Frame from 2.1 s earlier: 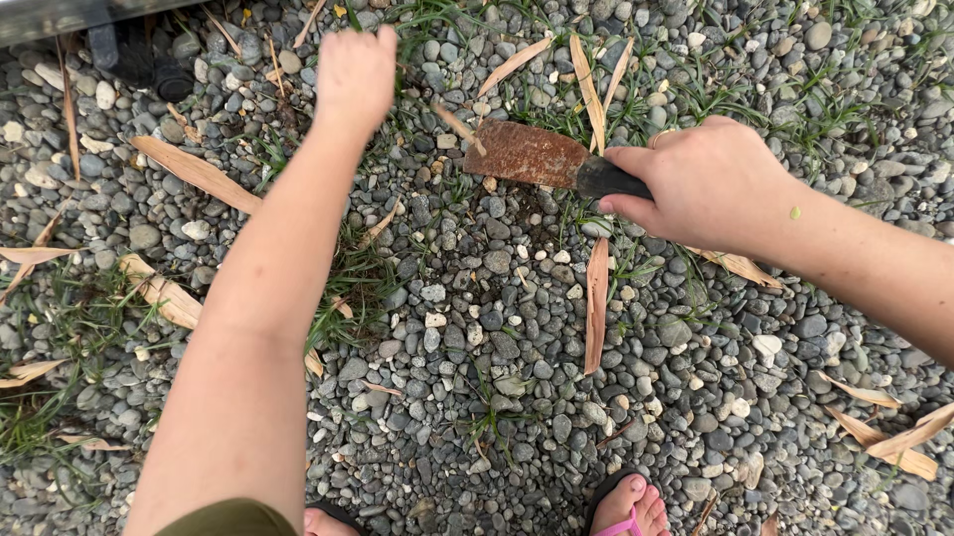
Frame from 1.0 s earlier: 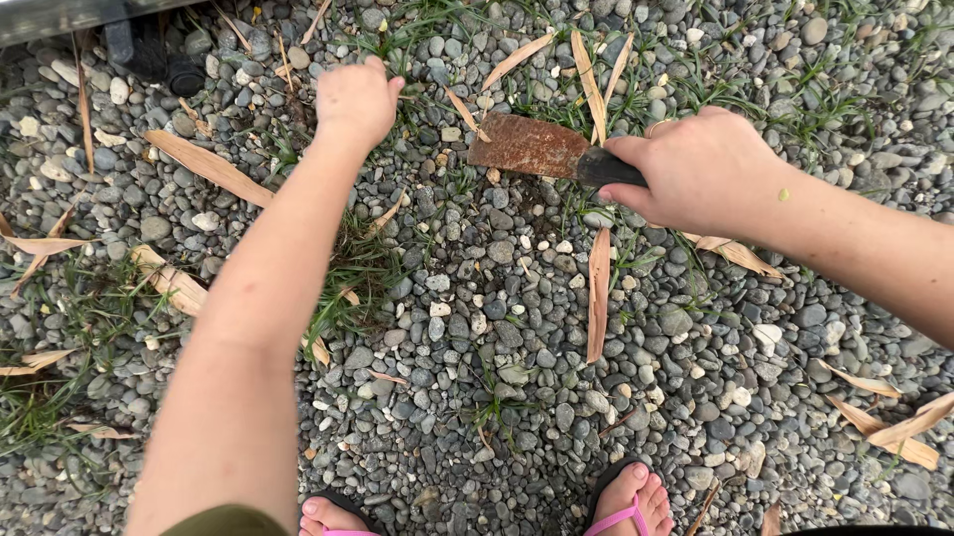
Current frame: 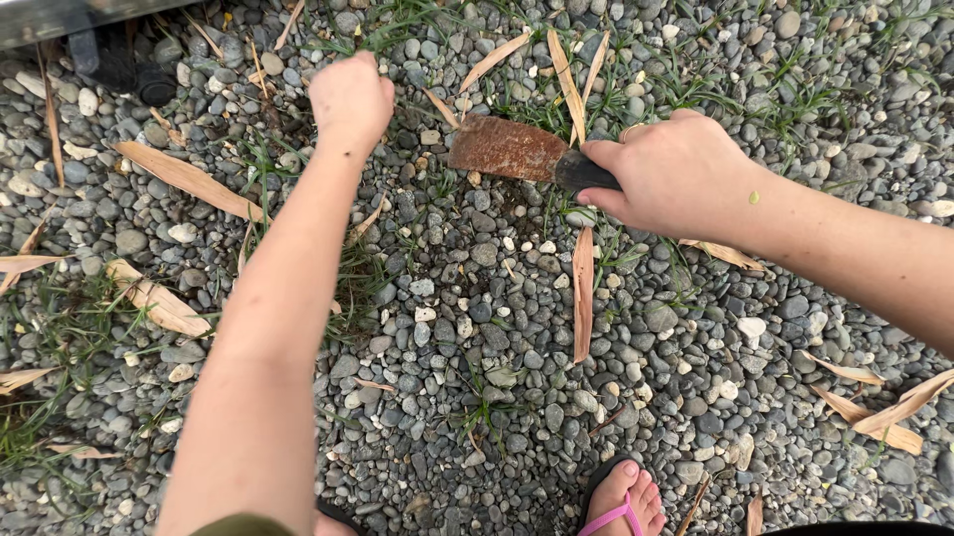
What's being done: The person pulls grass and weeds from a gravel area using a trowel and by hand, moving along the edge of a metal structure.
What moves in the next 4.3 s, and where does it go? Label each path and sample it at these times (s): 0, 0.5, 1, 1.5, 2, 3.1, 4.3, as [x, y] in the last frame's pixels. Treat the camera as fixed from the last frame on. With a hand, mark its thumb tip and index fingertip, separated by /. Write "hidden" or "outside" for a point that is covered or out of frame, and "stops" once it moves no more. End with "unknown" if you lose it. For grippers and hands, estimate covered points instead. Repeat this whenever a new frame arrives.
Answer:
rusty trowel with black handle: [543, 156] [698, 81] [711, 209] [702, 210] [720, 210] [739, 232] [765, 237]
left hand: [382, 83]/[363, 81] [451, 129]/[437, 130] [541, 132]/[531, 122] [547, 130]/[545, 129] [501, 122]/[488, 125] [576, 184]/[570, 176] [597, 164]/[600, 162]
right hand: [583, 202]/[600, 159] [739, 130]/[770, 78] [775, 252]/[791, 209] [762, 254]/[776, 210] [771, 250]/[787, 212] [791, 275]/[810, 245] [818, 281]/[833, 252]

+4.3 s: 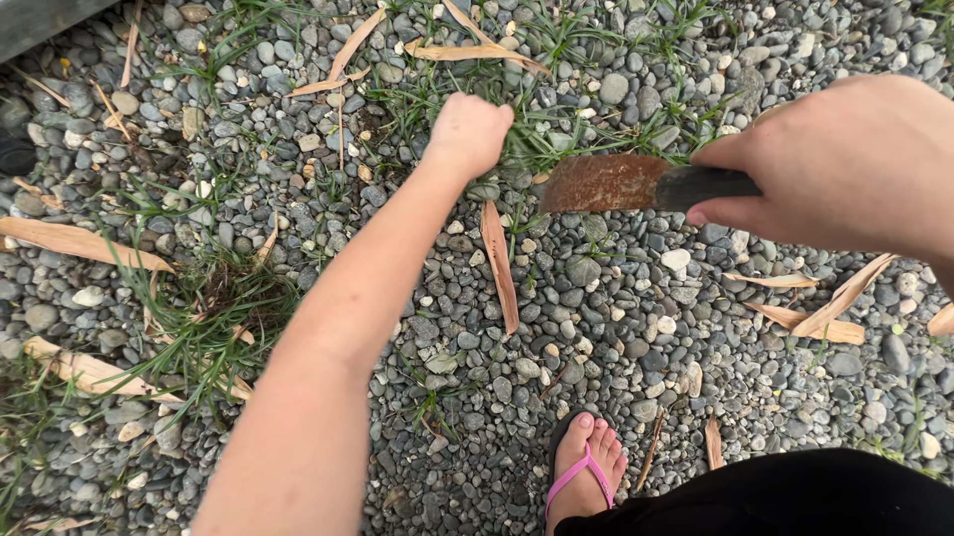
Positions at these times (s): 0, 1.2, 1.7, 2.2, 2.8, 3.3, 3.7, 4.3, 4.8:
rusty trowel with black handle: [647, 185] [683, 190] [671, 187] [641, 189] [591, 255] [369, 234] [325, 210] [341, 225] [350, 219]
handful of green grass: [519, 137] [523, 120] [455, 142] [227, 227] [264, 283] hidden hidden hidden hidden
left hand: [492, 132]/[495, 128] [532, 160]/[527, 161] [440, 162]/[430, 157] [226, 258]/[206, 265] [270, 318]/[249, 266] [202, 293]/[209, 277] [180, 258]/[186, 262] [278, 187]/[269, 176] [281, 197]/[280, 197]
right hand: [703, 221]/[715, 183] [733, 225]/[760, 199] [720, 223]/[745, 184] [691, 230]/[711, 178] [647, 293]/[657, 239] [416, 269]/[412, 204] [365, 236]/[376, 198] [377, 252]/[393, 213] [388, 249]/[403, 211]

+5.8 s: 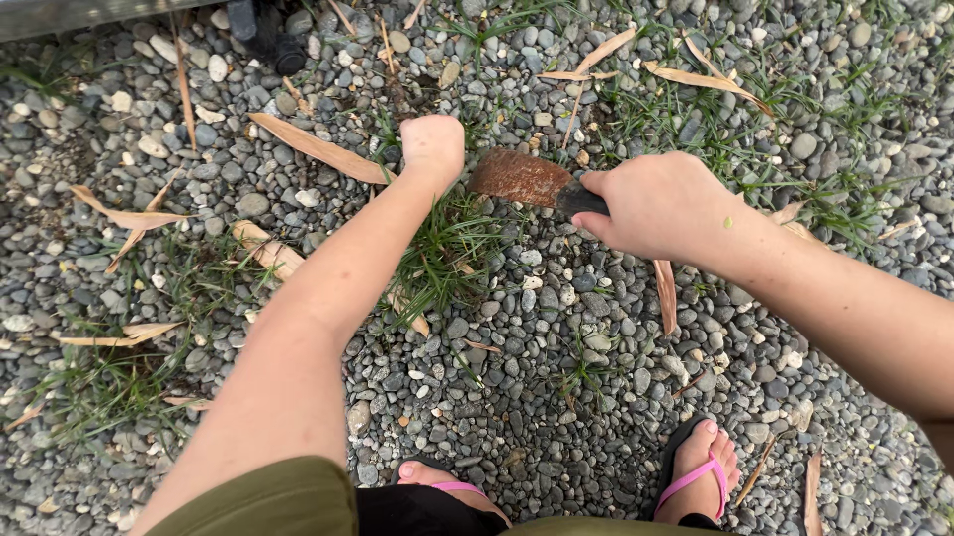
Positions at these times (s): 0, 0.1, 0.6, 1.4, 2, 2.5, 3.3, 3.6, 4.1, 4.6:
small grass tuft: hidden hidden hidden [388, 133] [388, 133] [389, 124] hidden hidden [389, 128] [323, 238]
left hand: [444, 145]/[448, 147] [445, 150]/[448, 149] [443, 158]/[438, 153] [389, 209]/[367, 203] [387, 128]/[388, 122] [379, 132]/[373, 128] [378, 131]/[374, 131] [380, 127]/[378, 128] [375, 138]/[378, 132] [303, 219]/[294, 211]
right hand: [579, 223]/[598, 193] [578, 223]/[593, 193] [575, 226]/[598, 201] [576, 215]/[590, 185] [580, 213]/[602, 193] [582, 212]/[607, 188] [580, 211]/[607, 192] [582, 210]/[609, 190] [582, 212]/[605, 188] [608, 228]/[616, 175]

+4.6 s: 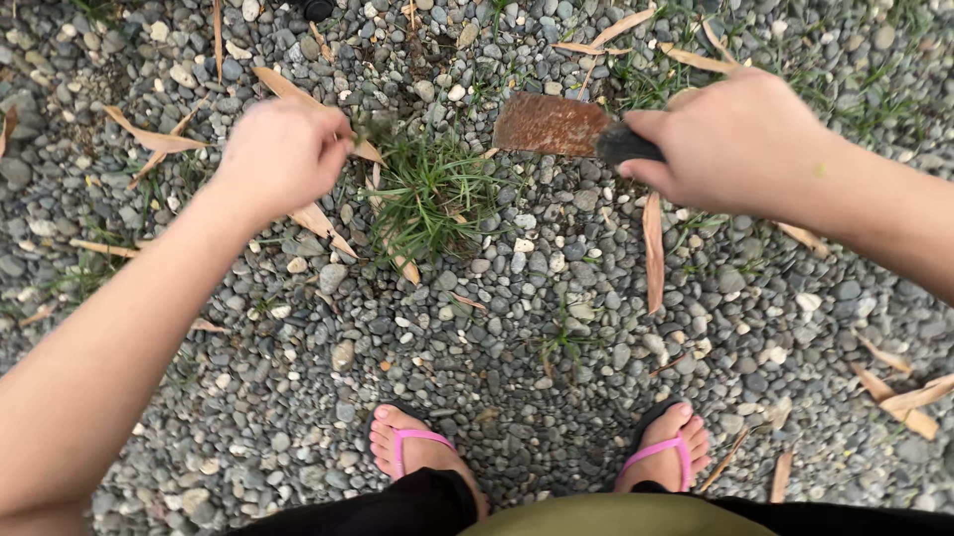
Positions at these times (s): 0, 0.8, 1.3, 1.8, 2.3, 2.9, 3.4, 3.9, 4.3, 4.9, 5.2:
rusty trowel with black handle: [587, 132] [629, 246] [823, 202] outside outside outside outside outside outside outside outside
small grass tuft: [373, 131] [379, 233] hidden hidden hidden hidden hidden hidden hidden hidden hidden
left hand: [345, 148]/[338, 141] [376, 224]/[358, 213] [300, 131]/[285, 131] outside [472, 99]/[442, 87] [575, 101]/[546, 94] [601, 22]/outside [623, 69]/[606, 47] [665, 81]/[649, 64] outside outside
right hand: [630, 177]/[644, 131] [682, 301]/[686, 233] [877, 266]/[912, 225] outside outside outside outside outside outside outside outside

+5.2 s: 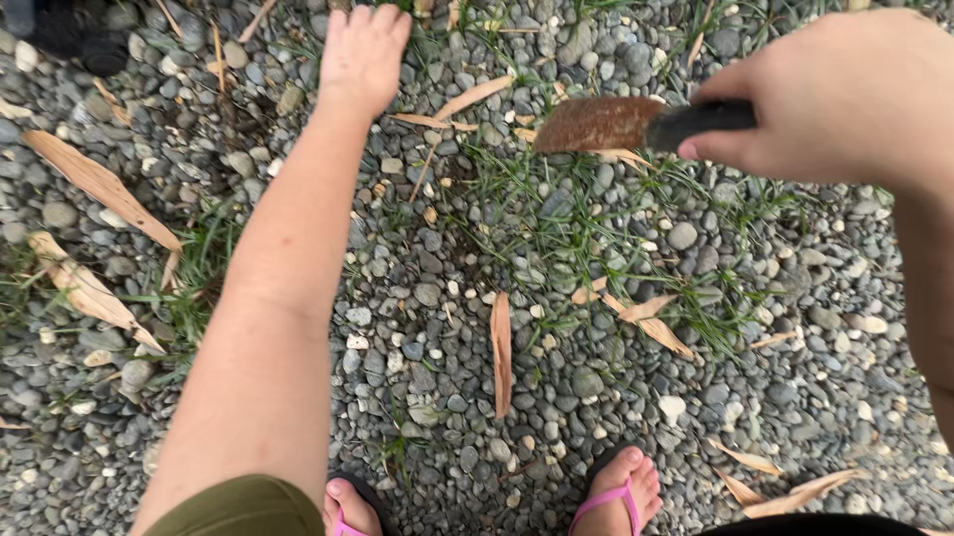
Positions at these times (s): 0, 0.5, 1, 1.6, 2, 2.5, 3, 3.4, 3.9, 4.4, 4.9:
rusty trowel with black handle: [644, 125] [620, 140] [619, 139] [621, 140] [624, 141] [621, 142] [618, 141] [621, 137] [618, 149] [619, 160] [597, 168]
weed clump with soil on its roots: [339, 76] [334, 64] [399, 31] [321, 56] [355, 65] [357, 72] [346, 87] [321, 120] [340, 136] [336, 182] [257, 279]
left hand: [383, 49]/[400, 12] [395, 37]/[394, 13] [379, 55]/[380, 48] [289, 84]/[283, 97] [345, 70]/[330, 66] [324, 79]/[322, 72] [323, 108]/[322, 101] [292, 138]/[275, 133] [298, 140]/[288, 137] [292, 183]/[272, 174] [240, 311]/[235, 259]
right hand: [697, 155]/[721, 114] [661, 170]/[686, 151] [660, 171]/[688, 154] [670, 172]/[685, 150] [672, 171]/[689, 153] [669, 173]/[691, 155] [660, 176]/[689, 153] [667, 169]/[686, 145] [661, 176]/[681, 144] [668, 181]/[690, 149] [644, 186]/[670, 156]

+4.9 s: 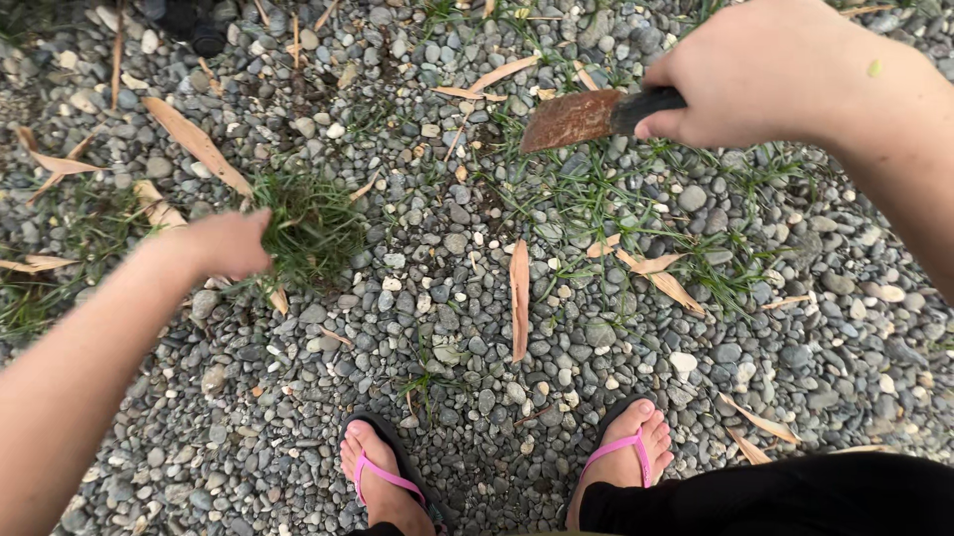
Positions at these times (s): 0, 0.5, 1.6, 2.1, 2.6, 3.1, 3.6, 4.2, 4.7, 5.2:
rusty trowel with black handle: [605, 115] [628, 81] [619, 64] [623, 65] [625, 79] [639, 80] [651, 89] [659, 92] [651, 88] [663, 122]
left hand: [269, 254]/[268, 208] [428, 116]/[418, 115] [495, 9]/outside [483, 38]/[483, 27] [407, 122]/[395, 124] [413, 140]/[408, 128] [512, 44]/[513, 40] [504, 46]/[502, 44] [471, 98]/[460, 99] [535, 135]/[510, 130]
right hand: [648, 131]/[677, 105] [667, 103]/[684, 60] [666, 108]/[690, 70] [668, 109]/[690, 75] [674, 120]/[699, 82] [686, 117]/[720, 89] [695, 121]/[718, 96] [702, 124]/[735, 104] [690, 113]/[712, 82] [699, 141]/[728, 111]

